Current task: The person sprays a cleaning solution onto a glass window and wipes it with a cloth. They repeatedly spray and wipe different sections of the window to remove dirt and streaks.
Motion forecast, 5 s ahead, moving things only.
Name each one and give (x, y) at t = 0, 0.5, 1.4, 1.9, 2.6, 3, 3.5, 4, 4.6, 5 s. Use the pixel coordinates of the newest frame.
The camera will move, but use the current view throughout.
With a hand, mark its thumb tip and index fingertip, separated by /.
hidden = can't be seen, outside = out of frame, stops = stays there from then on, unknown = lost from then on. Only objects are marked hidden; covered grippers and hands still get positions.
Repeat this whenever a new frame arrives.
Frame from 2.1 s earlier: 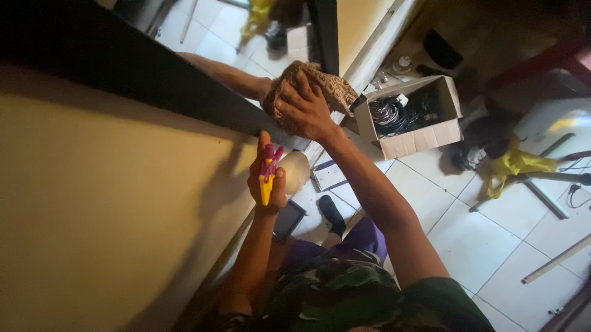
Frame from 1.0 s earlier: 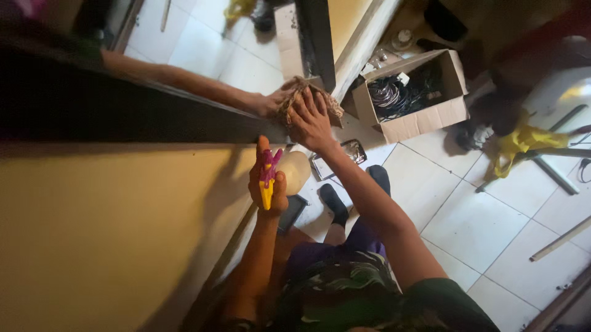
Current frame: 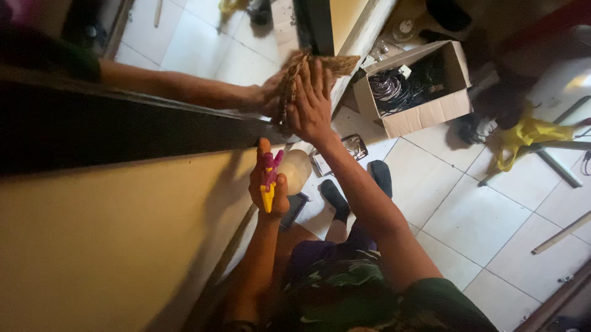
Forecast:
spray bottle with yellow and purple head: (279, 175) (270, 175) (280, 166) (301, 162) (304, 161) (300, 155) (294, 153) (274, 155) (274, 158) (276, 161)
brown patterned cloth: (307, 81) (289, 82) (300, 89) (293, 93) (298, 95) (300, 96) (298, 93) (283, 92) (286, 79) (291, 80)
left hand: (281, 176)/(264, 148) (273, 173)/(256, 154) (284, 166)/(269, 147) (310, 161)/(287, 142) (314, 157)/(286, 139) (305, 151)/(281, 130) (300, 151)/(282, 126) (283, 154)/(260, 131) (282, 158)/(260, 136) (282, 159)/(261, 138)
right hand: (292, 103)/(299, 75) (279, 99)/(285, 67) (305, 91)/(312, 76) (297, 89)/(307, 71) (301, 91)/(310, 77) (293, 102)/(305, 84) (292, 112)/(297, 93) (277, 117)/(278, 98) (289, 80)/(298, 58) (296, 76)/(302, 59)

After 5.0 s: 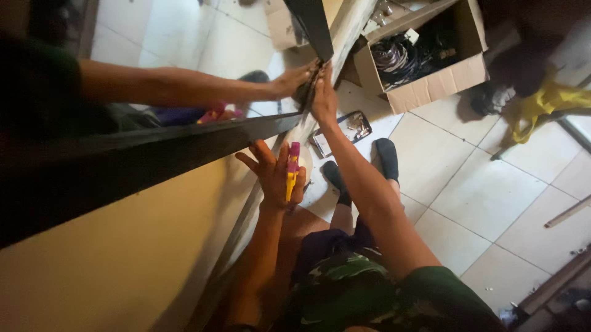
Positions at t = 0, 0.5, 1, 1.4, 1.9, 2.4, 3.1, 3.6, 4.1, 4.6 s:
spray bottle with yellow and purple head: (295, 169) (291, 177) (293, 199) (291, 227) (303, 253) (303, 227) (357, 169) (412, 179) (423, 151) (430, 143)
brown patterned cloth: (314, 83) (323, 75) (317, 105) (322, 142) (353, 190) (367, 201) (391, 181) (442, 189) (457, 183) (471, 176)
left hand: (301, 168)/(283, 142) (298, 175)/(281, 150) (301, 192)/(289, 166) (298, 219)/(286, 189) (313, 243)/(316, 215) (315, 222)/(323, 205) (368, 171)/(401, 150) (418, 181)/(457, 170) (431, 153)/(464, 145) (434, 144)/(472, 140)
right hand: (321, 80)/(329, 63) (330, 73)/(337, 59) (313, 118)/(317, 93) (335, 143)/(340, 117) (377, 188)/(374, 168) (400, 205)/(409, 183) (403, 183)/(435, 162) (444, 198)/(477, 189) (468, 189)/(500, 185) (468, 188)/(527, 198)

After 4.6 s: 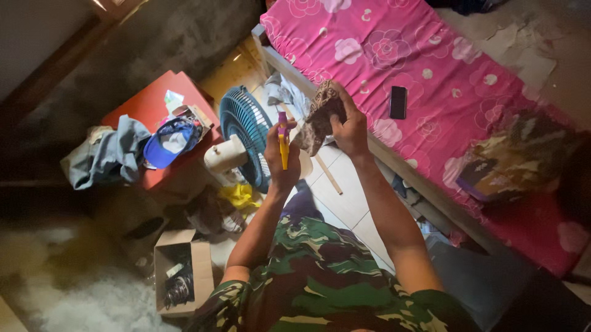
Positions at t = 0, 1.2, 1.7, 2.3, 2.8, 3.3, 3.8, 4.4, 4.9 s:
spray bottle with yellow and purple head: (287, 148) (292, 119) (298, 110) (268, 66) (236, 12) outside outside outside outside
brown patterned cloth: (321, 115) (295, 73) (301, 64) (290, 31) outside outside outside outside outside
left hand: (290, 144)/(286, 122) (294, 112)/(281, 95) (301, 105)/(288, 89) (272, 60)/(260, 42) (238, 3)/outside outside outside outside unknown
right hand: (333, 116)/(337, 81) (294, 72)/(292, 61) (303, 63)/(301, 59) (292, 18)/(289, 11) outside outside outside outside outside

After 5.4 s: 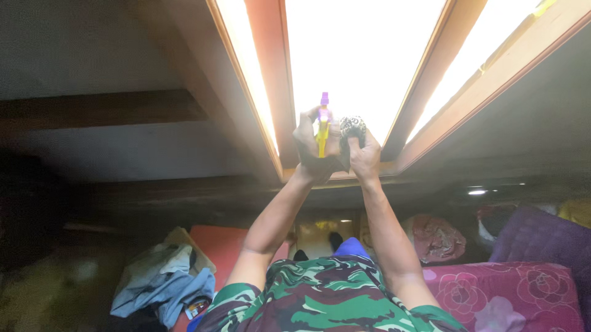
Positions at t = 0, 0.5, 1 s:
spray bottle with yellow and purple head: (322, 132) (338, 113) (335, 100)
brown patterned cloth: (350, 134) (362, 110) (365, 52)
left hand: (333, 118)/(324, 109) (350, 100)/(340, 90) (344, 89)/(338, 75)
right hand: (350, 131)/(347, 123) (358, 110)/(356, 100) (372, 53)/(374, 35)

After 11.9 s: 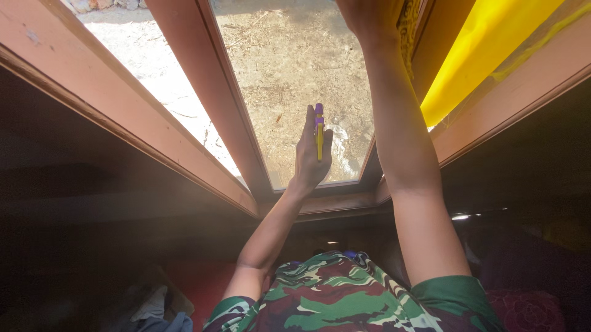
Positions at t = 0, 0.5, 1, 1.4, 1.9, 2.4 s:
spray bottle with yellow and purple head: (319, 138) (316, 136) (315, 122) (321, 103) (312, 100) (300, 105)
left hand: (329, 132)/(308, 106) (326, 128)/(306, 103) (322, 118)/(313, 96) (337, 89)/(319, 71) (331, 85)/(314, 70) (316, 87)/(295, 71)

